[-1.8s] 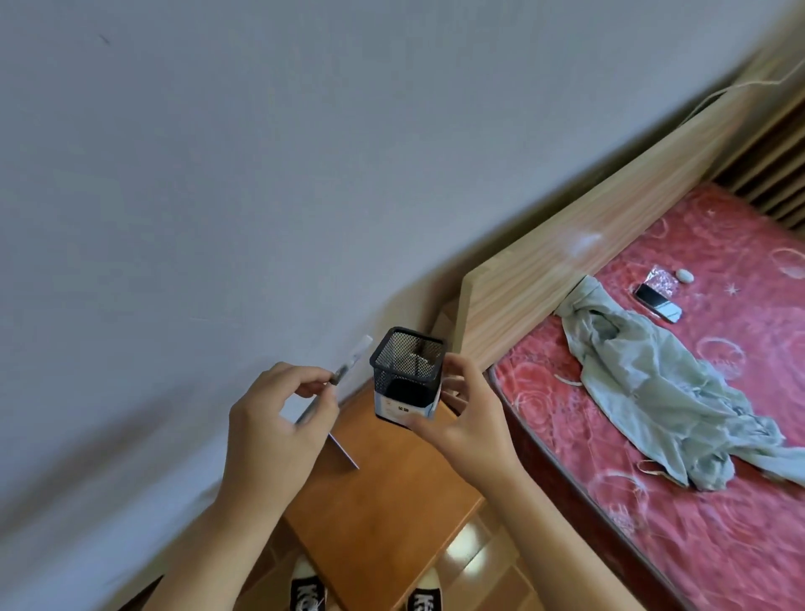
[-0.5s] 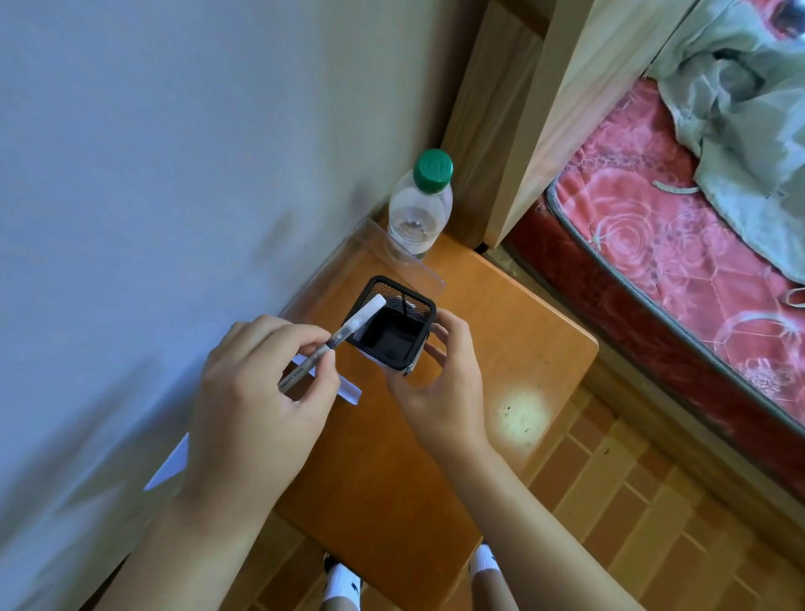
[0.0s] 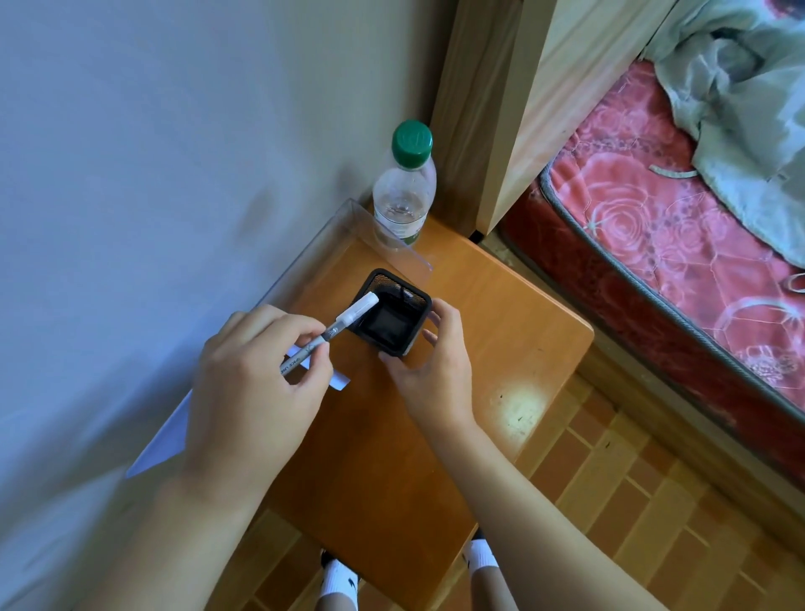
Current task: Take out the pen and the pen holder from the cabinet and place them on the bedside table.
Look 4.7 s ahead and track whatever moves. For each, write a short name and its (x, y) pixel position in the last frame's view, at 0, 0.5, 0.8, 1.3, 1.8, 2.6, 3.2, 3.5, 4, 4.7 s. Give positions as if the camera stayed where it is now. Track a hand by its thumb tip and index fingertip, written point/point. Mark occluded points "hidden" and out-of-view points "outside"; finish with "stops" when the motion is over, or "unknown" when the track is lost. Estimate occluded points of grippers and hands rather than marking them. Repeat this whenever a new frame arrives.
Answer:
white capped pen: (330, 333) (331, 332) (317, 335) (295, 320) (291, 311) (333, 303) (387, 270) (385, 256) (367, 267) (370, 266)
black mesh pen holder: (389, 314) (392, 317) (386, 314) (366, 278) (361, 261) (365, 267) stops
left hand: (310, 344)/(316, 337) (311, 338)/(316, 333) (296, 344)/(300, 335) (276, 326)/(280, 320) (272, 315)/(275, 309) (312, 311)/(317, 303) (335, 304)/(332, 280) (322, 311)/(307, 269) (330, 327)/(296, 270) (326, 331)/(292, 275)
right hand: (384, 350)/(422, 303) (402, 365)/(428, 317) (401, 357)/(407, 348) (376, 318)/(382, 309) (369, 298)/(376, 290) (388, 294)/(395, 261) (453, 260)/(454, 237) (442, 257)/(442, 235) (407, 267)/(404, 251) (405, 273)/(399, 253)

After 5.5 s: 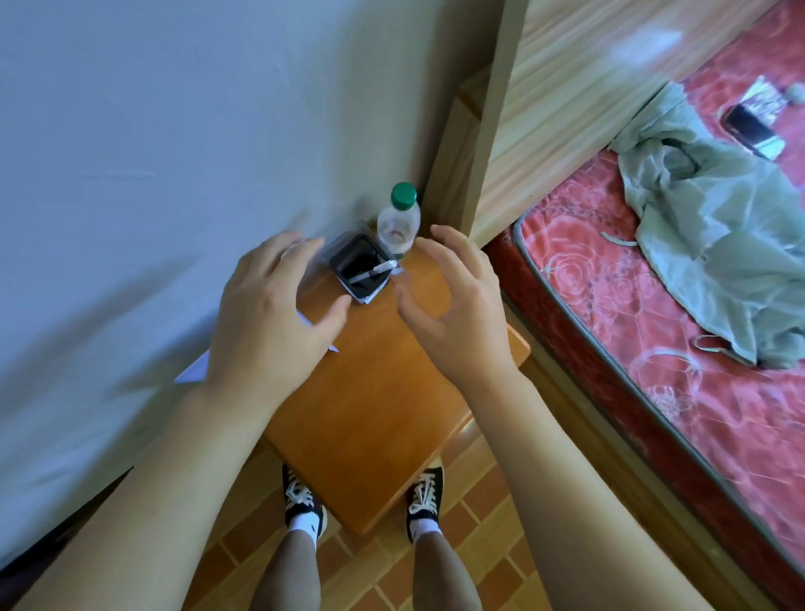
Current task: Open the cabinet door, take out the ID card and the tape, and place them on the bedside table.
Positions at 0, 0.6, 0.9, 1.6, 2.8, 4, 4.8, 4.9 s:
left hand: (343, 296)/(316, 244) (533, 204)/(471, 25) unknown
right hand: (401, 283)/(418, 243) (641, 217)/(676, 93) unknown

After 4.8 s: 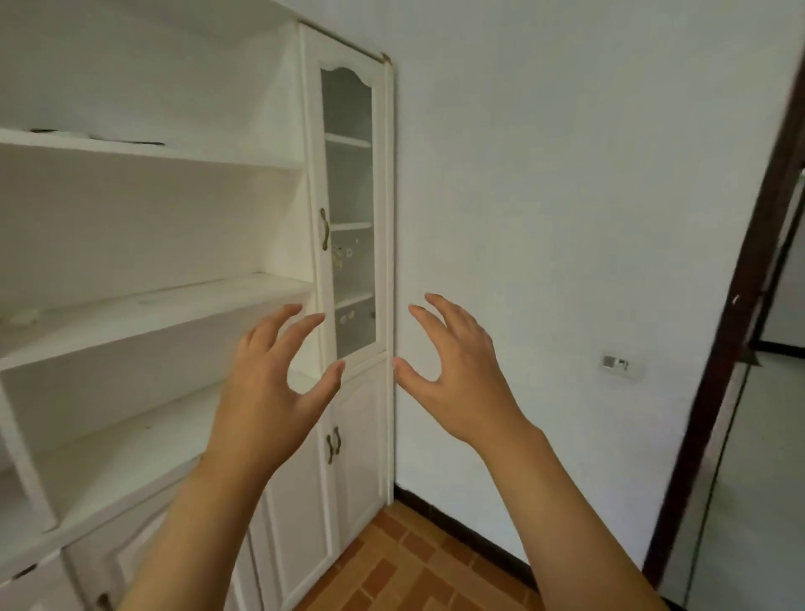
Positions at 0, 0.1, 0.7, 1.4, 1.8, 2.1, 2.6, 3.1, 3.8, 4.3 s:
left hand: (340, 363)/(321, 314) (351, 361)/(334, 312) (342, 317)/(330, 283) (366, 263)/(351, 239) (351, 253)/(338, 234) (334, 245)/(322, 226) (317, 242)/(307, 224) (316, 245)/(308, 230) (318, 254)/(309, 236) (319, 254)/(309, 237)
right hand: (394, 355)/(411, 302) (404, 351)/(419, 300) (381, 304)/(394, 268) (388, 256)/(392, 228) (368, 250)/(371, 225) (345, 242)/(347, 219) (319, 236)/(321, 214) (315, 234)/(314, 211) stops

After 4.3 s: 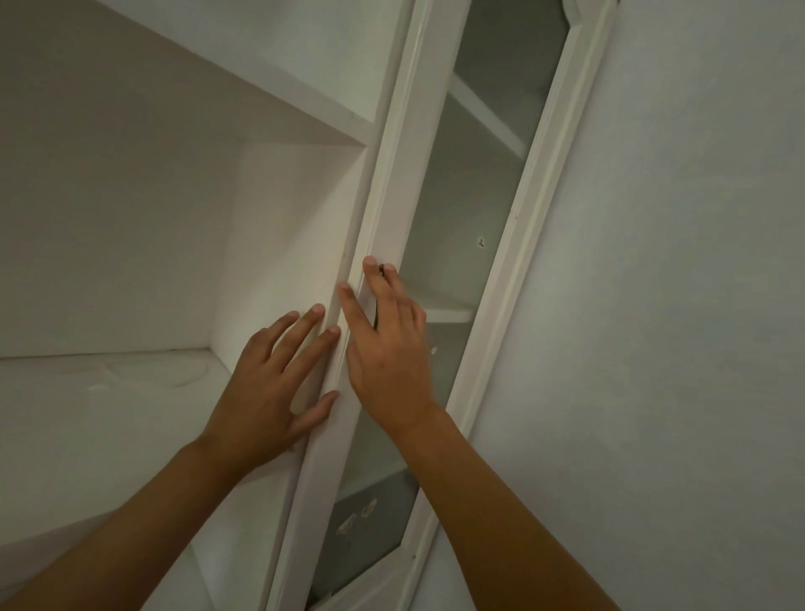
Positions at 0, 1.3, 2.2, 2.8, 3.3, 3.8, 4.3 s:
white cabinet door with glass panel: (431, 277) (446, 286) (514, 314) (571, 318) stops
left hand: (341, 390)/(330, 329) (358, 408)/(352, 335) (548, 498)/(530, 412) (676, 524)/(662, 441) (699, 512)/(692, 436) (690, 490)/(690, 427) (695, 490)/(690, 428)
right hand: (357, 318)/(354, 279) (378, 334)/(387, 279) (569, 428)/(589, 362) (685, 446)/(708, 386) (726, 442)/(750, 389) (724, 427)/(751, 384) (725, 429)/(750, 384)

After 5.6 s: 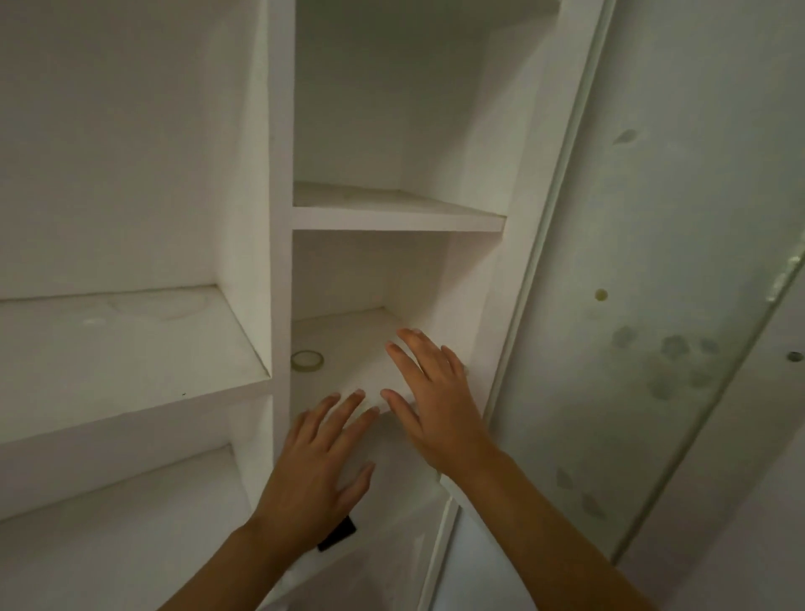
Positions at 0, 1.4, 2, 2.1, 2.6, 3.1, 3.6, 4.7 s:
dark ID card booklet with gold lettering: (337, 534) (337, 534) (361, 523) (366, 520) (398, 486) (369, 476) (344, 495) (345, 483)
small roll of clear tape: (307, 360) (307, 360) (307, 360) (307, 360) (307, 360) (307, 360) (304, 362) (341, 397)
left hand: (376, 459)/(376, 409) (364, 567)/(355, 541) (368, 564)/(343, 516) (373, 558)/(346, 510) (395, 535)/(360, 474) (365, 509)/(319, 457) (346, 523)/(293, 471) (339, 529)/(297, 470)
right hand: (388, 386)/(392, 343) (366, 416)/(362, 388) (366, 417)/(363, 387) (369, 416)/(363, 387) (383, 434)/(362, 386) (340, 389)/(332, 359) (292, 378)/(289, 357) (336, 410)/(340, 368)

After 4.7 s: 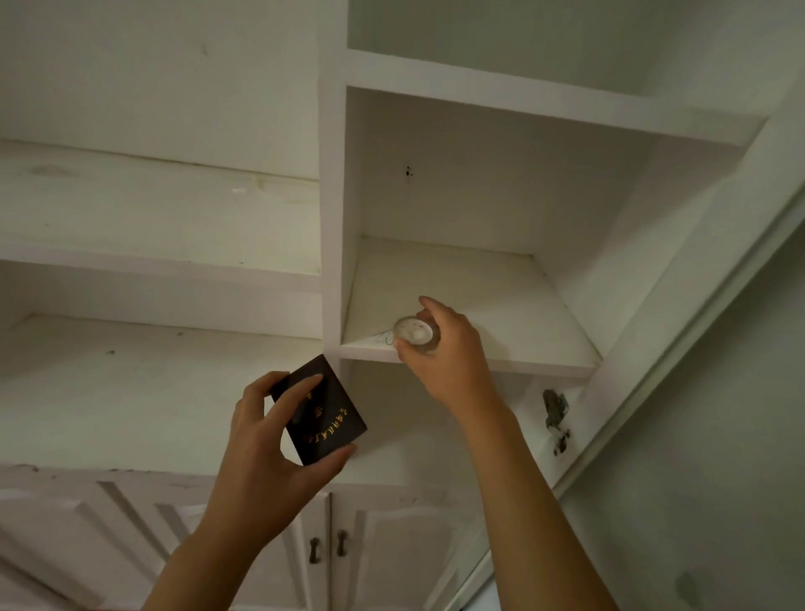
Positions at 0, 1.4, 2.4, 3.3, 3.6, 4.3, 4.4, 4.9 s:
small roll of clear tape: (415, 333) outside hidden hidden hidden hidden hidden hidden
right hand: (397, 342)/(421, 301) outside unknown

